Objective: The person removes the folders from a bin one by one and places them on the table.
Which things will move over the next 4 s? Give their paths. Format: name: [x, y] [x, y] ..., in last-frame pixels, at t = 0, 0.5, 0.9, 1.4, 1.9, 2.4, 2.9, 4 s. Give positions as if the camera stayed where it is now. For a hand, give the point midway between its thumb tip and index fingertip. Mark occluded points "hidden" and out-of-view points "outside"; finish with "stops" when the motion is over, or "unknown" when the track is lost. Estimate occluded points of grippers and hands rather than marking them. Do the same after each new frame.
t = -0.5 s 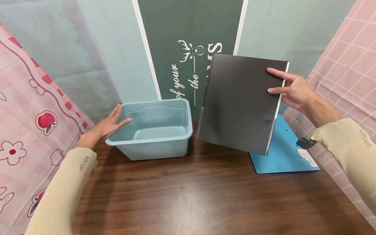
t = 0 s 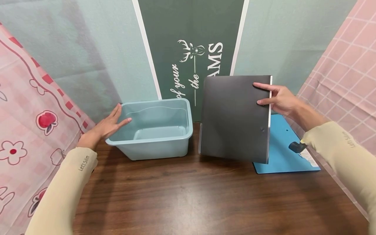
black folder: [236, 118] [228, 128] [224, 134] [223, 140] [223, 143] [221, 147] [220, 148] [220, 150]
right hand: [260, 92] [247, 103] [241, 109] [238, 118] [237, 122] [235, 127] stops

